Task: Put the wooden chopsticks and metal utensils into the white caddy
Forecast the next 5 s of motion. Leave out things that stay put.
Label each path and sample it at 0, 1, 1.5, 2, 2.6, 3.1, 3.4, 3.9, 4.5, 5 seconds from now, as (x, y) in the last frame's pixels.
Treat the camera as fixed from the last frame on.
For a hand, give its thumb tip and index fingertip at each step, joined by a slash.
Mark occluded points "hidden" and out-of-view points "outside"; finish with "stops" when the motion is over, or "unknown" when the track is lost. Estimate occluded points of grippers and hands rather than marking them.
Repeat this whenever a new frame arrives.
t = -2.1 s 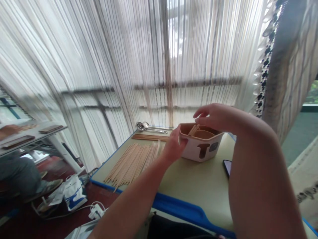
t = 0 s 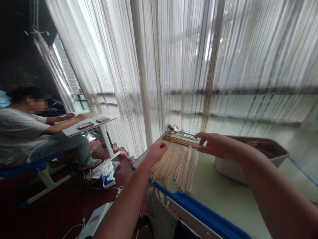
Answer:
light wooden chopstick: hidden (236, 123) (274, 126) (246, 140) hidden hidden hidden hidden hidden hidden
left hand: (167, 147)/(168, 148) (201, 154)/(202, 155) (233, 159)/(223, 144) (232, 159)/(228, 148) (226, 157)/(224, 146) (227, 157)/(225, 146) (227, 158)/(224, 146) (220, 167)/(215, 155) (174, 152)/(173, 150) (150, 161)/(151, 157)
right hand: (199, 148)/(194, 139) (279, 94)/(270, 104) (312, 99)/(304, 105) (250, 132)/(245, 133) (245, 140)/(240, 140) (243, 140)/(242, 143) (245, 133)/(242, 130) (242, 179)/(237, 174) (225, 176)/(224, 175) (218, 174)/(222, 177)

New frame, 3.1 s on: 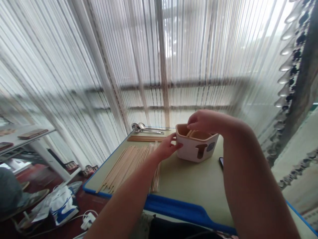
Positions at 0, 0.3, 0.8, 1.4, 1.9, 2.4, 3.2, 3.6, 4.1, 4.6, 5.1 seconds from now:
light wooden chopstick: hidden hidden hidden hidden hidden hidden (116, 149) (188, 160) (232, 169) (198, 126) (190, 128)
left hand: (182, 145)/(181, 135) (182, 146)/(180, 135) (177, 156)/(174, 146) (135, 154)/(135, 152) (108, 173)/(110, 167) unknown
right hand: (189, 127)/(190, 130) (187, 122)/(186, 119) (191, 163)/(189, 159) (181, 163)/(181, 163) (177, 163)/(181, 164) (179, 164)/(183, 164) (179, 164)/(182, 164) (202, 161)/(198, 153) (243, 175)/(235, 172) (209, 114)/(206, 117) (198, 114)/(197, 117)

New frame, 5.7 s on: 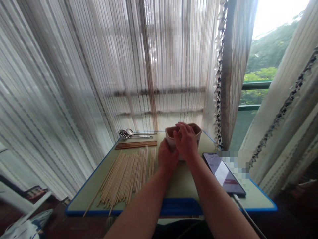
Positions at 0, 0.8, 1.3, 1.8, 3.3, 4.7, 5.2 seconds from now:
light wooden chopstick: (95, 195) (95, 195) (95, 195) hidden hidden (188, 157) (204, 152)
left hand: (177, 147)/(167, 138) (178, 148)/(169, 139) (170, 145)/(162, 136) (141, 134)/(146, 136) unknown
right hand: (177, 132)/(176, 125) (180, 131)/(184, 122) (194, 139)/(198, 133) (177, 152)/(176, 154) (169, 159)/(171, 162) (208, 153)/(200, 153) (213, 157)/(207, 153)

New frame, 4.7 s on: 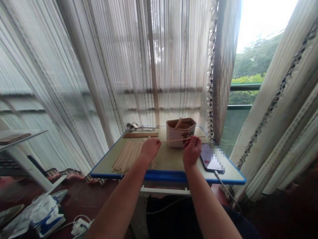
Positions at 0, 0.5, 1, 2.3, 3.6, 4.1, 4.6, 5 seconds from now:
light wooden chopstick: (181, 139) (191, 133) (180, 116) hidden hidden hidden hidden hidden
left hand: (161, 143)/(161, 144) (170, 140)/(166, 132) (174, 140)/(170, 132) (174, 140)/(172, 132) (174, 140)/(171, 132) (167, 132)/(166, 129) (153, 123)/(150, 121) (126, 151)/(128, 149)
right hand: (195, 137)/(191, 138) (198, 139)/(195, 137) (185, 110)/(182, 112) (170, 117)/(169, 113) (182, 121)/(179, 120) (183, 137)/(185, 132) (167, 151)/(165, 151) (166, 152)/(164, 153)

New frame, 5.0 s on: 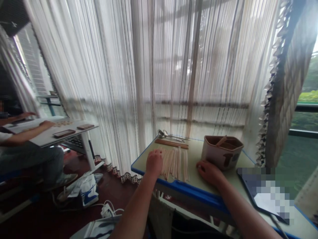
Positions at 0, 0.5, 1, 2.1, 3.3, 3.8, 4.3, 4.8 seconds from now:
light wooden chopstick: hidden hidden hidden (149, 154) (194, 158) (210, 160) (219, 149) (230, 135)
left hand: (161, 155)/(163, 154) (150, 160)/(151, 161) unknown
right hand: (199, 167)/(197, 167) (201, 166)/(201, 168) (202, 166)/(202, 168) (204, 166)/(204, 170) (206, 159)/(204, 160) (227, 154)/(220, 153) unknown

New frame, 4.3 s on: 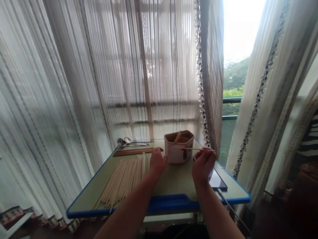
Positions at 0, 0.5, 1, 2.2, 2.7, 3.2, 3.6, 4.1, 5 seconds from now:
light wooden chopstick: (176, 147) (181, 132) (175, 137) hidden hidden hidden hidden hidden hidden
light wooden chopstick: hidden hidden hidden hidden hidden hidden hidden (102, 182) (171, 133)
left hand: (165, 154)/(163, 149) (172, 152)/(162, 142) (171, 151)/(166, 144) (163, 153)/(165, 148) (131, 161)/(132, 159) (101, 190)/(102, 190) (102, 188)/(101, 192) (98, 184)/(100, 188) (156, 156)/(149, 152)

